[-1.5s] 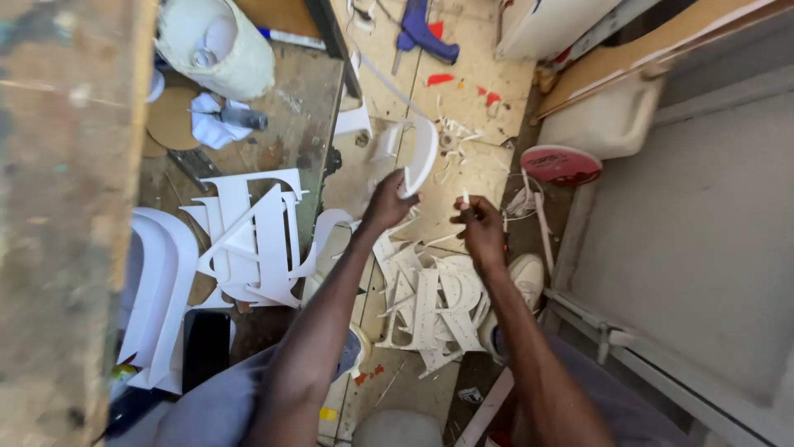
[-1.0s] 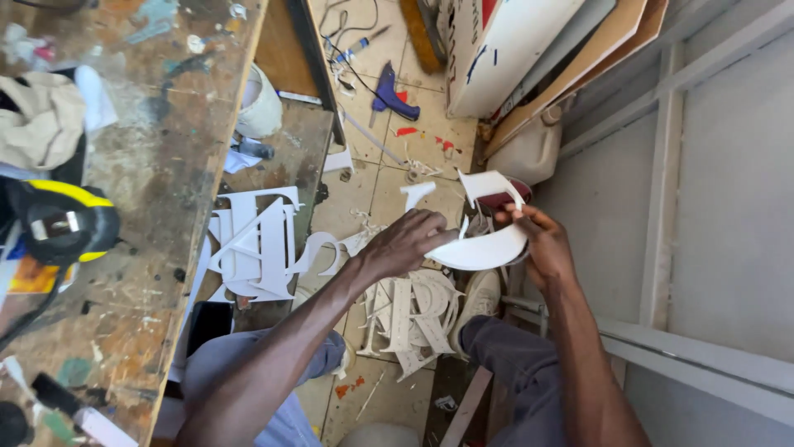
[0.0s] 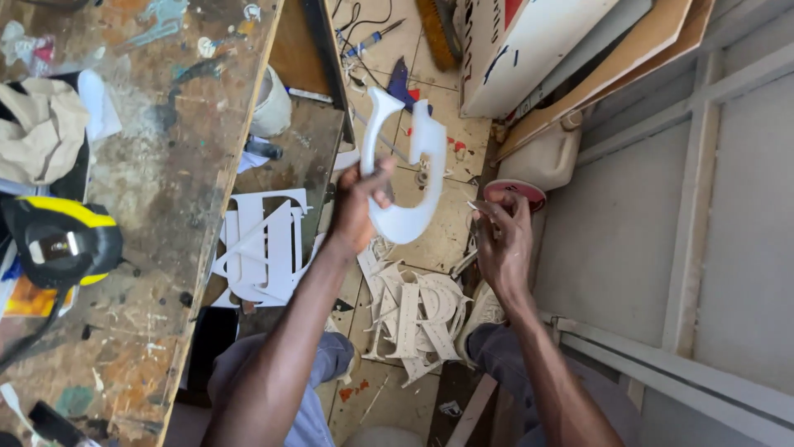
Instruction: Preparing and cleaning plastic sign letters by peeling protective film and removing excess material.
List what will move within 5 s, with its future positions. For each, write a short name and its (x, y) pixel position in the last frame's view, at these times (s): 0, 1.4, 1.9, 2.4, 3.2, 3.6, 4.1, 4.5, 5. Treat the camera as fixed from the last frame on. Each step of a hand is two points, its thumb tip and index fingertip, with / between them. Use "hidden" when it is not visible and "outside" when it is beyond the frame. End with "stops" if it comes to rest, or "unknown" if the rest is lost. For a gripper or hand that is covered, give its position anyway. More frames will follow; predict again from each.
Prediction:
white plastic letter G: (399, 221) (411, 215) (387, 173) (428, 171) (446, 193) (434, 238) (468, 213) (495, 163) (418, 234)
thin white plastic strip: (474, 207) (436, 225) (538, 211) (487, 235) (451, 226) hidden hidden hidden hidden
left hand: (391, 163)/(391, 166) (432, 215)/(435, 218) (397, 197)/(387, 208) (415, 184)/(428, 185) (444, 235)/(448, 170) (408, 184)/(426, 177) (388, 177)/(404, 162) (405, 183)/(416, 163) (343, 146)/(358, 132)
right hand: (480, 212)/(474, 206) (431, 229)/(438, 222) (705, 194)/(706, 203) (492, 202)/(490, 194) (457, 202)/(455, 199) (420, 224)/(416, 218) (396, 249)/(384, 251) (432, 215)/(426, 198) (462, 217)/(456, 209)

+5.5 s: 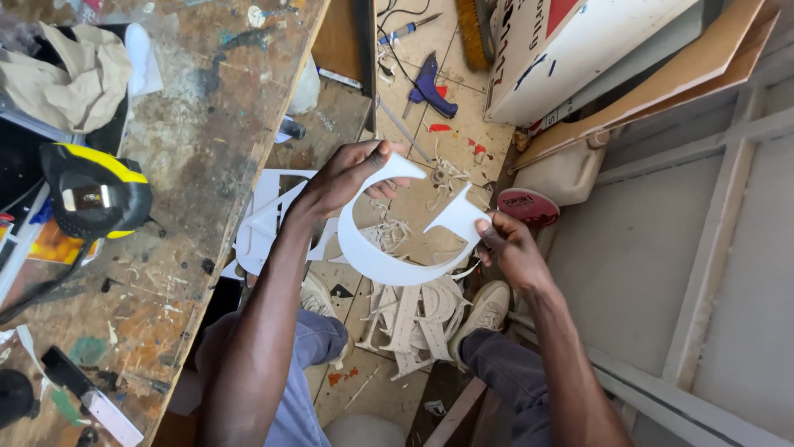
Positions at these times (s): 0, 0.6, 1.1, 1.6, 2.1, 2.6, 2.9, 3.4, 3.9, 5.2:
white plastic letter G: (376, 262) (354, 189) (385, 259) (430, 226) (526, 143) (545, 127) (552, 123) (557, 120) (561, 116) (547, 107)
thin white plastic strip: (466, 271) (481, 243) (493, 219) (529, 197) (431, 230) hidden hidden hidden hidden hidden
left hand: (393, 143)/(403, 152) (337, 109)/(368, 114) (398, 163)/(417, 168) (398, 183)/(409, 169) (440, 188)/(444, 170) (441, 194)/(447, 176) (443, 192)/(450, 173) (443, 196)/(451, 175) (447, 187)/(452, 179) (443, 190)/(450, 183)
right hand: (479, 222)/(471, 231) (473, 219)/(461, 221) (480, 214)/(475, 210) (516, 201)/(515, 191) (445, 201)/(452, 190) (442, 200)/(442, 198) (443, 199)/(442, 200) (444, 197)/(443, 203) (445, 200)/(445, 205) (448, 198)/(447, 191)

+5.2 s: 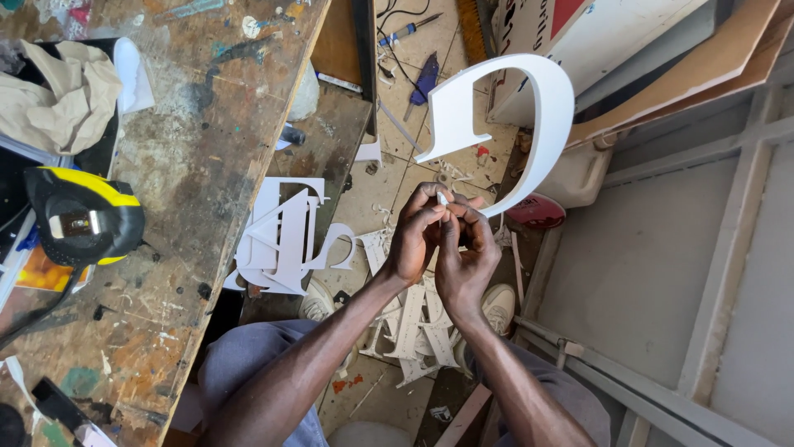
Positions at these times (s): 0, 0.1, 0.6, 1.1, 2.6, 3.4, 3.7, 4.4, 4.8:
white plastic letter G: (553, 114) (547, 119) (568, 140) (495, 91) (479, 112) (437, 162) (439, 148) (529, 144) (527, 137)
thin white plastic strip: hidden hidden hidden hidden (464, 223) (459, 228) (436, 221) stops
left hand: (445, 202)/(453, 194) (447, 200)/(455, 191) (449, 206)/(454, 204) (428, 182)/(435, 186) (422, 181)/(432, 183) (437, 205)/(443, 193) (436, 204)/(441, 190) (442, 199)/(452, 181) (441, 198)/(452, 179)
right hand: (451, 211)/(450, 203) (451, 210)/(450, 201) (444, 213)/(453, 207) (438, 239)/(439, 209) (440, 210)/(448, 214) (441, 218)/(441, 211) (441, 214)/(437, 213) (456, 212)/(450, 203) (450, 211)/(444, 202)

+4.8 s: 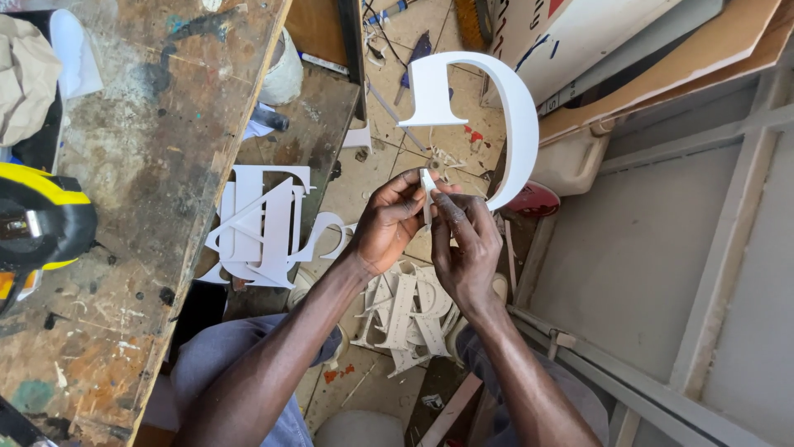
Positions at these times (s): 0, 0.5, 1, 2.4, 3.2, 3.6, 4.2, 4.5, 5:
white plastic letter G: (521, 124) (523, 120) (523, 115) (483, 80) (486, 71) (516, 80) (515, 79) (530, 99) (553, 128)
thin white plastic strip: (428, 214) (428, 212) (427, 214) hidden hidden hidden (423, 238) (430, 231) (442, 219)
left hand: (429, 188)/(441, 169) (429, 188)/(441, 168) (431, 190)/(441, 171) (392, 163)/(399, 173) (415, 180)/(403, 159) (421, 178)/(417, 154) (421, 179)/(421, 159) (424, 181)/(426, 159) (429, 187)/(440, 163)
right hand: (438, 203)/(431, 194) (439, 203)/(432, 193) (437, 204)/(429, 196) (412, 225)/(403, 212) (415, 223)/(406, 209) (430, 209)/(419, 204) (415, 213)/(414, 197) (429, 211)/(420, 204) (430, 209)/(431, 198)

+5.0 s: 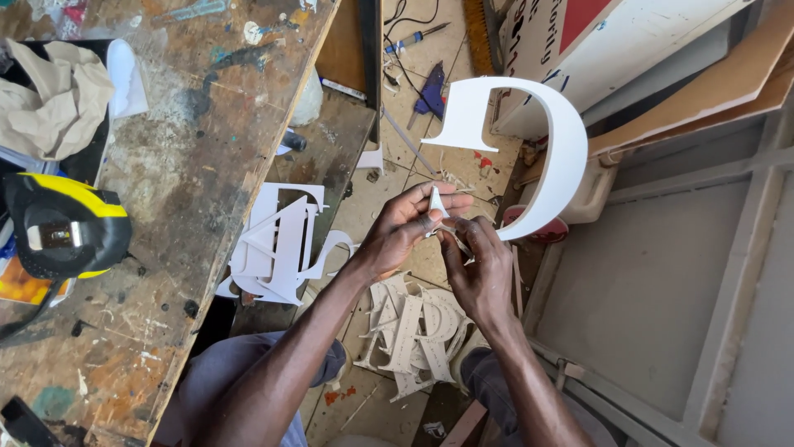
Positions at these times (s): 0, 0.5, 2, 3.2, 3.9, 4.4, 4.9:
white plastic letter G: (566, 159) (566, 189) (547, 220) (540, 214) (536, 206) (506, 181) (520, 197)
thin white plastic strip: (455, 242) (460, 245) (466, 231) hidden hidden (434, 219) (432, 224)
left hand: (444, 211)/(454, 187) (444, 232)/(466, 193) (444, 230)/(451, 184) (433, 216)/(441, 201) (432, 209)/(427, 179) (414, 186)/(408, 157) (422, 198)/(423, 166)
right hand: (443, 232)/(444, 221) (442, 242)/(459, 212) (450, 232)/(455, 211) (449, 230)/(444, 234) (450, 239)/(435, 228) (442, 243)/(442, 218) (434, 234)/(432, 220)

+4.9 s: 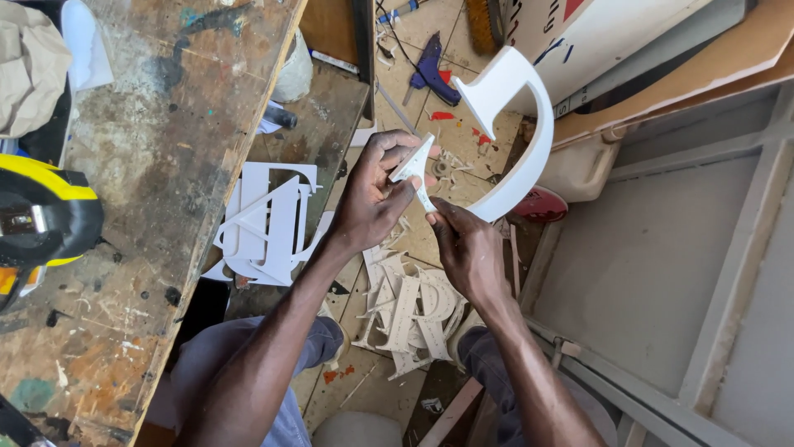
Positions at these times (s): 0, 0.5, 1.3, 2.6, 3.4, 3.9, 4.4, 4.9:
white plastic letter G: (521, 176) (479, 162) (521, 185) (532, 192) (543, 224) (484, 183) (451, 183) (476, 187)
thin white plastic strip: (428, 205) (427, 204) (426, 203) (440, 206) hidden hidden (480, 271) hidden
left hand: (418, 177)/(418, 144) (447, 195)/(441, 161) (424, 174)/(432, 173) (425, 177)/(430, 164) (455, 205)/(457, 197) (407, 160)/(411, 157) (391, 155)/(394, 143) (422, 170)/(424, 160)
right hand: (430, 215)/(429, 200) (447, 213)/(437, 215) (427, 215)/(430, 208) (438, 215)/(438, 196) (454, 218)/(445, 213) (441, 218)/(435, 200) (551, 284)/(543, 286) (439, 235)/(445, 217)

